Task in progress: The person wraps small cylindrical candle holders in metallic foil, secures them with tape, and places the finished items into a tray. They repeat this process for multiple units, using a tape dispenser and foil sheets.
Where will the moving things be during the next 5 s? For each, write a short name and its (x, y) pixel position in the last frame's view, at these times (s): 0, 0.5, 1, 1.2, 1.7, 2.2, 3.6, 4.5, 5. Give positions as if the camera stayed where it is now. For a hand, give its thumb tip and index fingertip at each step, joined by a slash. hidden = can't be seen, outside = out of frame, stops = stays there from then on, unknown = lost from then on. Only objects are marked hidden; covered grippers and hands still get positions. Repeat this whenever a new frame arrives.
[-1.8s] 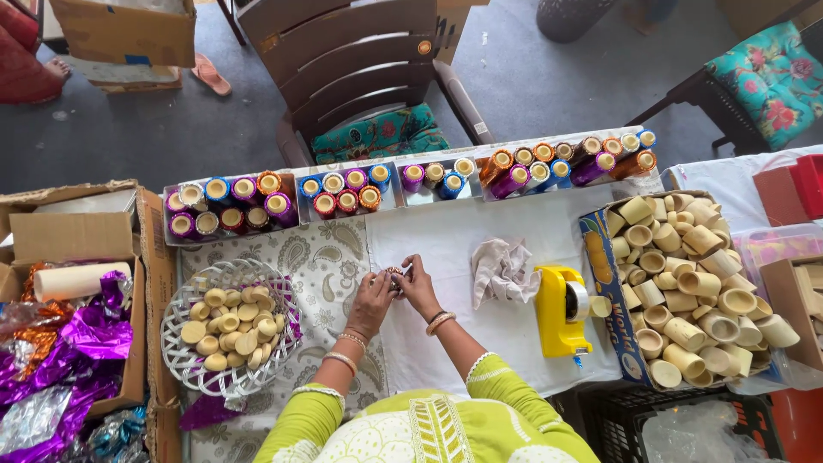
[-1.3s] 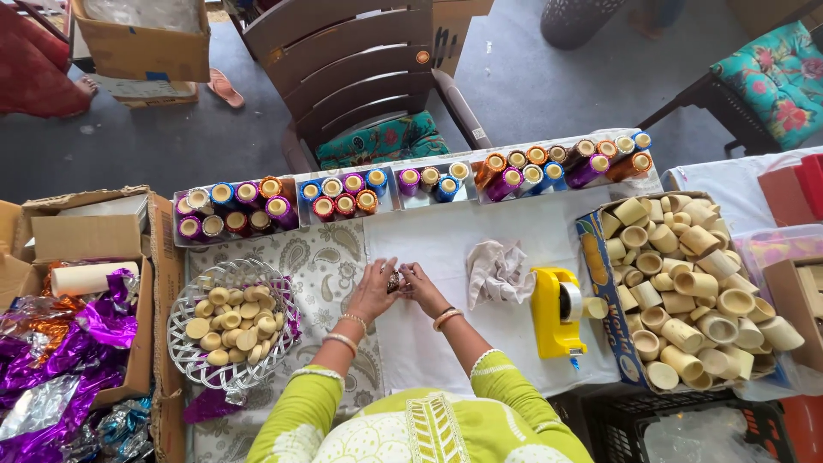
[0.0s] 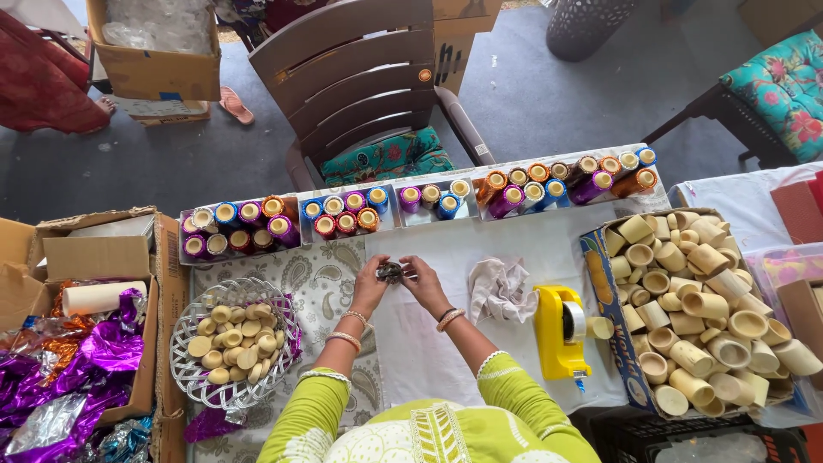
left hand: (390, 278)/(389, 256) (391, 276)/(391, 259) (394, 270)/(391, 262) (393, 271)/(388, 261) (391, 282)/(390, 275) (388, 268)/(385, 262) (390, 287)/(385, 277) stops
right hand: (400, 277)/(400, 261) (395, 275)/(405, 265) (398, 285)/(399, 269) (399, 282)/(396, 266) (404, 266)/(402, 259) (396, 264)/(396, 261) (396, 284)/(396, 278) (391, 266)/(392, 266) (392, 269)/(391, 264)

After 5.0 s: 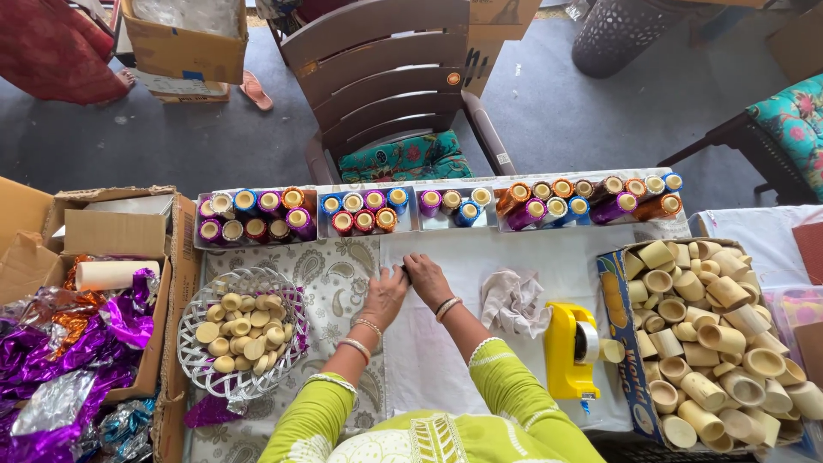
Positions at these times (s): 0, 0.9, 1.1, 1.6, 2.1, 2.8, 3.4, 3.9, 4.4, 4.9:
left hand: (399, 286)/(402, 275) (399, 268)/(401, 266) (398, 265)/(396, 263) (394, 283)/(401, 279) (394, 285)/(403, 279) (397, 285)/(404, 282) (397, 283)/(404, 280) (394, 283)/(403, 279) (398, 287)/(404, 280) (409, 270)/(406, 265)
right hand: (409, 271)/(408, 266) (414, 270)/(409, 263) (412, 270)/(411, 265) (414, 268)/(413, 261) (411, 286)/(411, 278) stops

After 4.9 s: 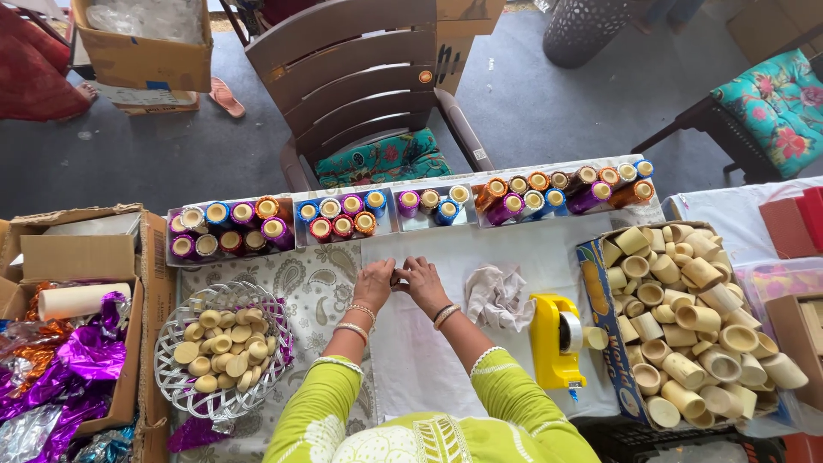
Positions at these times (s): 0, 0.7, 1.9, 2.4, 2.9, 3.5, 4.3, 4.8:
left hand: (392, 276)/(389, 271) (386, 274)/(384, 268) (385, 299)/(394, 283) stops
right hand: (394, 290)/(395, 283) (394, 291)/(395, 283) (396, 275)/(396, 267) (395, 276)/(392, 271) (396, 267)/(396, 266) (390, 270)/(389, 267) (399, 289)/(395, 281) (396, 292)/(395, 287)

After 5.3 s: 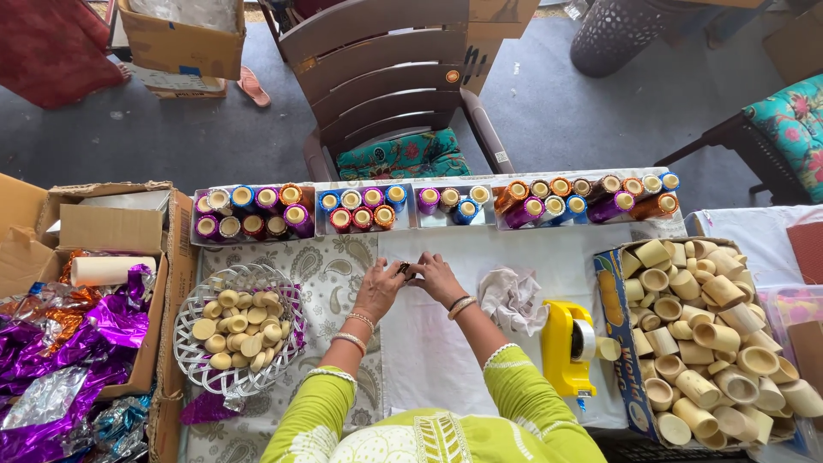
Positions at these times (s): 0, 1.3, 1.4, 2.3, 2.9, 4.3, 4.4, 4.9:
round wooden cap: hidden hidden hidden hidden (367, 307) (409, 274) stops
crumpled white cloth: (512, 300) (512, 300) (512, 300) (509, 298) (443, 299) (492, 315) stops
left hand: (397, 281)/(401, 276) (256, 313)/(254, 309) (256, 307)/(256, 307) (268, 307)/(269, 298) (363, 294)/(360, 287) (410, 273)/(407, 265) (411, 279)/(409, 267) (407, 280)/(406, 267)
right hand: (409, 285)/(408, 277) (407, 286)/(400, 269) (407, 285)/(401, 269) (481, 300)/(483, 282) (455, 307)/(457, 293) (476, 322)/(481, 309) (473, 323)/(478, 310) (474, 331)/(478, 318)

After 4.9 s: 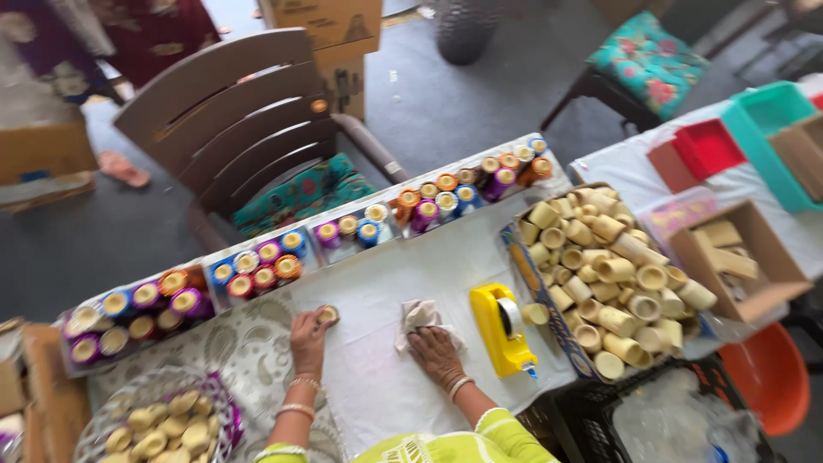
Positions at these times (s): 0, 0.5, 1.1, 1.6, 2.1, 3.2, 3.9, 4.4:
brown foil-wrapped candle holder: (327, 316) (328, 317) (327, 318) (334, 280) (348, 250) (350, 243) (366, 298) (365, 303)
round wooden cap: (327, 314) (327, 316) (328, 315) (333, 277) (348, 246) (348, 240) (366, 295) (365, 301)
left hand: (328, 323)/(322, 311) (328, 322)/(321, 308) (344, 330)/(317, 303) (346, 289)/(328, 267) (356, 259)/(342, 234) (358, 254)/(340, 232) (374, 308)/(359, 283) (359, 343)/(341, 317)

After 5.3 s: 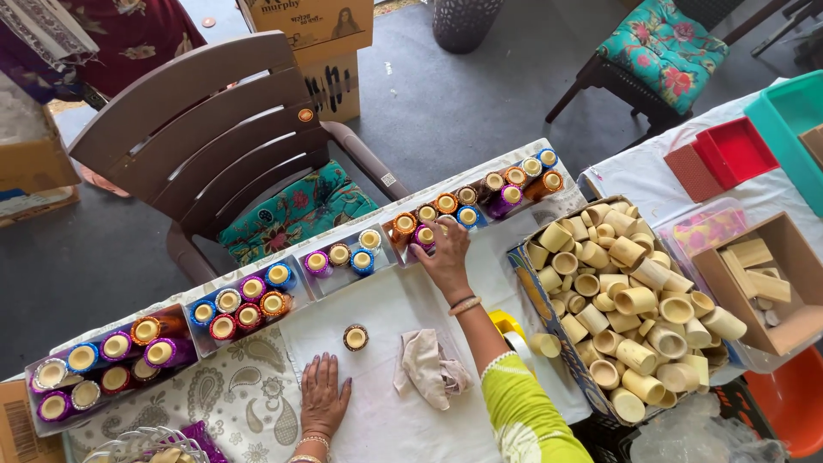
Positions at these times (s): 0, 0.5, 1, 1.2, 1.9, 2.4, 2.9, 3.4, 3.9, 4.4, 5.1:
brown foil-wrapped candle holder: (355, 338) (355, 338) (355, 338) (355, 338) (355, 338) (353, 332) (330, 307) (304, 284) (293, 285) stops
round wooden cap: (355, 337) (355, 337) (355, 337) (355, 337) (355, 337) (352, 333) (327, 306) (301, 282) (292, 284) stops
right hand: (413, 248)/(424, 222) (398, 240)/(408, 207) (441, 237)/(460, 228) (466, 231)/(477, 227) (417, 263)/(422, 260) (342, 343)/(349, 315) (326, 321)/(322, 292) (300, 299)/(292, 271) (300, 298)/(288, 275) (301, 296)/(289, 274) (295, 303)/(293, 265)

